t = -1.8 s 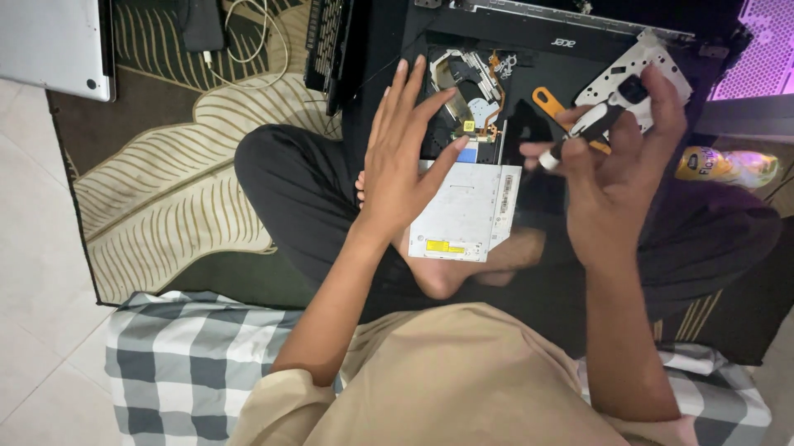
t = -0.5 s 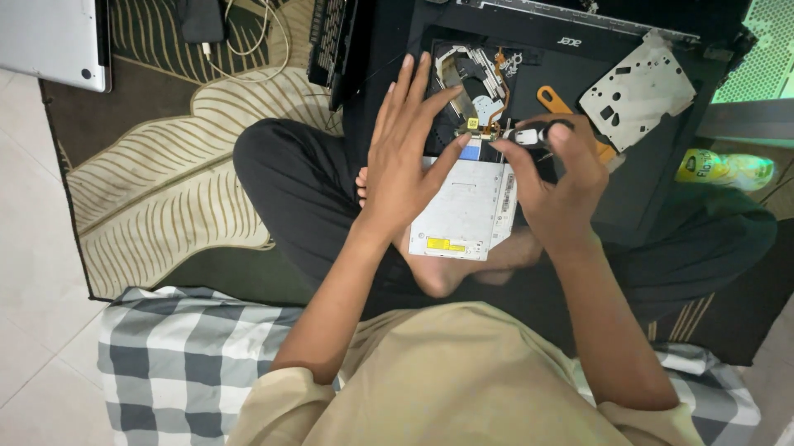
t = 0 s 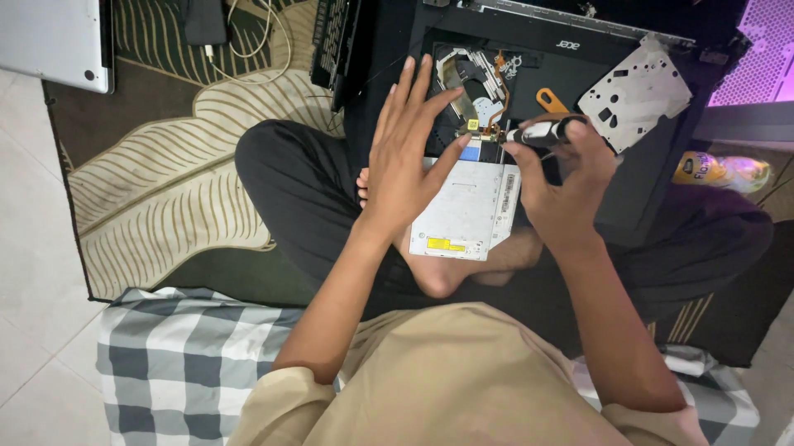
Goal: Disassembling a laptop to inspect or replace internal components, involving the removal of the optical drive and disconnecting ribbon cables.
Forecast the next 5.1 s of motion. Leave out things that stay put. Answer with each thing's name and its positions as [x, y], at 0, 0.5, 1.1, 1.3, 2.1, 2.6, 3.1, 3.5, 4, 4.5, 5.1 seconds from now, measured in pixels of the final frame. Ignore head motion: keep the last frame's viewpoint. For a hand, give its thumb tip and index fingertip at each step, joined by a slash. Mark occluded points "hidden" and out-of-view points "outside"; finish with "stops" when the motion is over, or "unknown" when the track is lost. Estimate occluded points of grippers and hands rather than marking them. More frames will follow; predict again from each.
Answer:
black and white screwdriver: [537, 133] [545, 139] [547, 135] [545, 139] [538, 146] [537, 140] [591, 220] [591, 252] [630, 227] [568, 188] [576, 187]
left hand: [469, 135]/[464, 91] [491, 146]/[508, 127] [490, 144]/[499, 127] [491, 145]/[500, 127] [491, 141]/[505, 125] [490, 140]/[503, 124] [458, 119]/[457, 82] [459, 122]/[449, 69] [458, 123]/[446, 69] [423, 112]/[439, 82] [415, 217]/[411, 225]
right hand: [519, 139]/[569, 126] [522, 147]/[589, 137] [527, 147]/[585, 132] [527, 150]/[584, 136] [517, 143]/[571, 139] [522, 144]/[570, 140] [581, 222]/[638, 177] [582, 256]/[645, 222] [617, 240]/[642, 219] [585, 200]/[595, 177] [643, 140]/[713, 93]

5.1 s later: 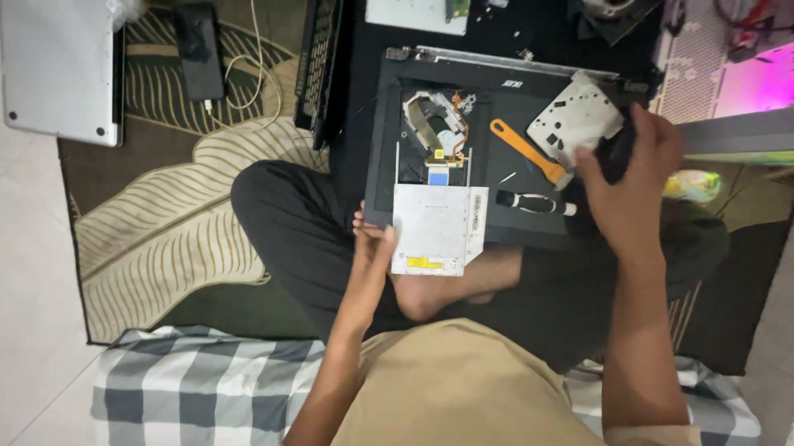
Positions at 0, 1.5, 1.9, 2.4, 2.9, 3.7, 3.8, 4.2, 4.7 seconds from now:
perforated silver metal plate: [574, 120] [593, 193] [625, 330] [586, 351] [581, 352] stops
opened optical drive: [438, 185] [431, 228] stops
left hand: [391, 234]/[389, 243] [399, 253]/[410, 244] [302, 263]/[323, 271] [318, 291]/[287, 277] stops
right hand: [584, 154]/[634, 111] [614, 207]/[642, 182] [631, 291]/[606, 286] [580, 310]/[562, 313] [576, 308]/[558, 310] stops

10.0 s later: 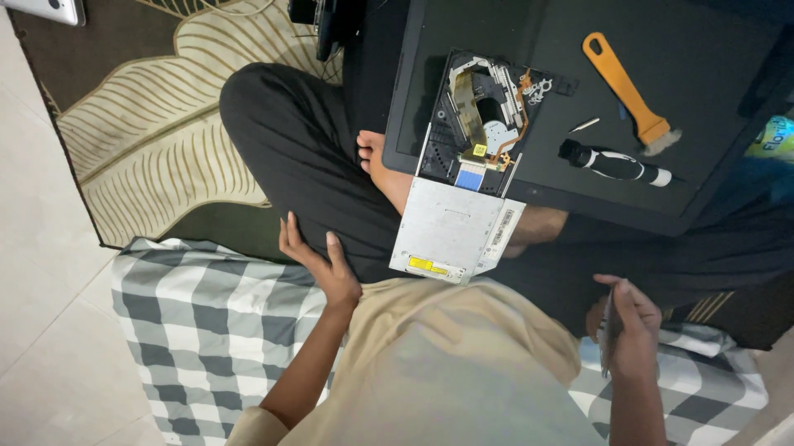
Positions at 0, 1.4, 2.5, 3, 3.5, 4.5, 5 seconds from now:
perforated silver metal plate: [608, 330] [607, 333] [606, 333] [604, 331] [604, 331] [538, 233] [546, 250]
opened optical drive: [468, 178] [468, 178] [466, 176] [470, 177] [474, 178] [481, 198] [481, 198]
left hand: [323, 235]/[290, 216] [497, 190]/[506, 106] [484, 85]/[483, 55] [477, 86]/[475, 60] [483, 68]/[481, 62] [465, 267]/[480, 239] [438, 275]/[482, 238]
right hand: [618, 285]/[596, 282] [619, 287]/[595, 282] [617, 286]/[593, 281] [616, 287]/[594, 279] [615, 286]/[594, 280] [589, 239]/[610, 210] [642, 257]/[638, 230]

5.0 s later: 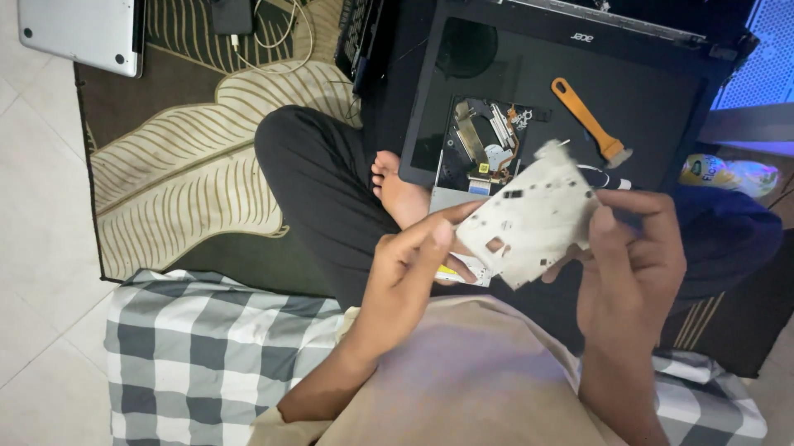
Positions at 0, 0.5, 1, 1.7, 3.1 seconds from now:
perforated silver metal plate: [531, 217] [554, 204] [540, 224] [559, 239] [547, 302]
left hand: [451, 232]/[482, 212] [482, 228]/[492, 187] [478, 215]/[489, 180] [514, 262]/[511, 222] [534, 293]/[553, 294]
right hand: [601, 217]/[596, 204] [656, 241]/[643, 197] [620, 239]/[605, 234] [619, 233]/[631, 232] [611, 307]/[611, 300]

